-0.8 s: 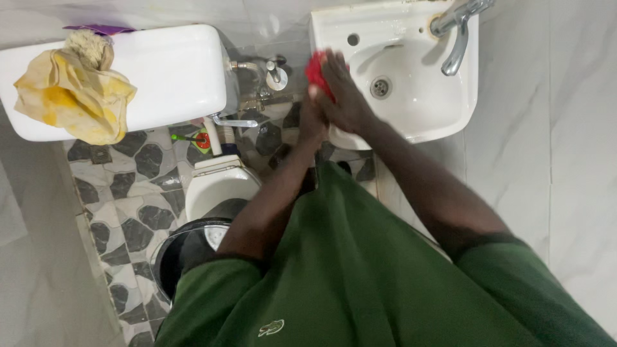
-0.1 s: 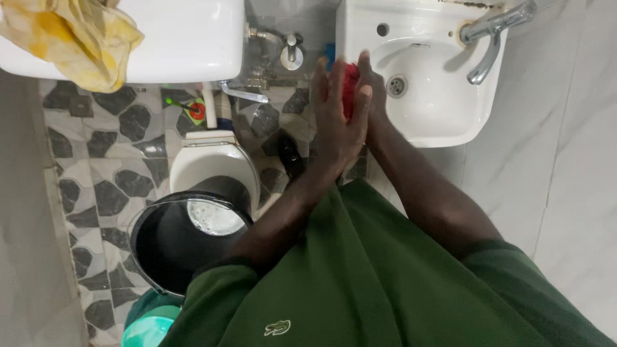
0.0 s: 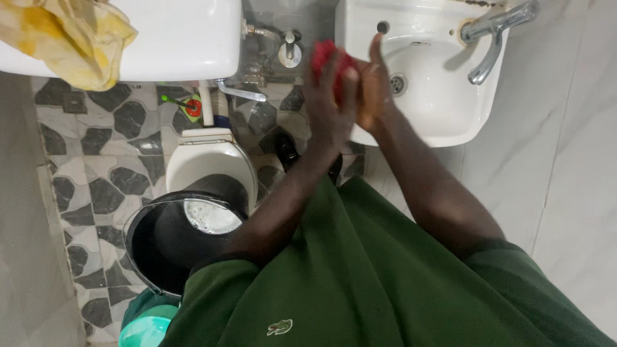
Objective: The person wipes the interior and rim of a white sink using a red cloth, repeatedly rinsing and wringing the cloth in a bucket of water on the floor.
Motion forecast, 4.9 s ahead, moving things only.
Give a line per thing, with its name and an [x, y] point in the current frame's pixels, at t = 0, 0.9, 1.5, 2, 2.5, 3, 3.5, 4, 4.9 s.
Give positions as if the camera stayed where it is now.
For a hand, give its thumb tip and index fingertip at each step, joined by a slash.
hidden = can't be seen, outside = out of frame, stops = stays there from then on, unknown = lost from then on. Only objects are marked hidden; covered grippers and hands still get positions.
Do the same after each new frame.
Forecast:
red mesh cloth: [330, 67] [354, 62] [332, 93] [335, 141] [399, 162] [446, 156] [490, 85] [502, 84] [475, 143]
left hand: [350, 77]/[336, 50] [352, 47]/[348, 53] [334, 82]/[328, 68] [335, 144]/[321, 140] [395, 180]/[391, 180] [365, 147]/[361, 142] [367, 135]/[329, 122] [352, 104]/[319, 87] [364, 106]/[334, 85]
right hand: [386, 45]/[329, 59] [395, 77]/[381, 78] [423, 105]/[414, 102] [393, 154]/[383, 172] [394, 170]/[370, 173] [450, 155]/[452, 147] [477, 93]/[526, 71] [487, 90]/[512, 75] [467, 150]/[478, 147]

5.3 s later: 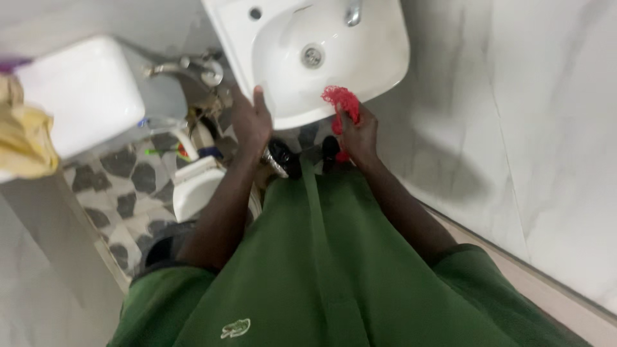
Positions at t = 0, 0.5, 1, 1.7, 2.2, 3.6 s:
red mesh cloth: [343, 104] [325, 96] [306, 80] [277, 54] [268, 50] [214, 235]
left hand: [259, 87]/[242, 82] [277, 113]/[268, 103] [273, 78]/[277, 31] [298, 76]/[294, 77] [276, 63]/[279, 62] [199, 250]/[200, 236]
right hand: [339, 108]/[336, 110] [338, 69]/[322, 80] [280, 30]/[265, 39] [281, 42]/[266, 38] [274, 30]/[259, 11] [205, 214]/[207, 217]

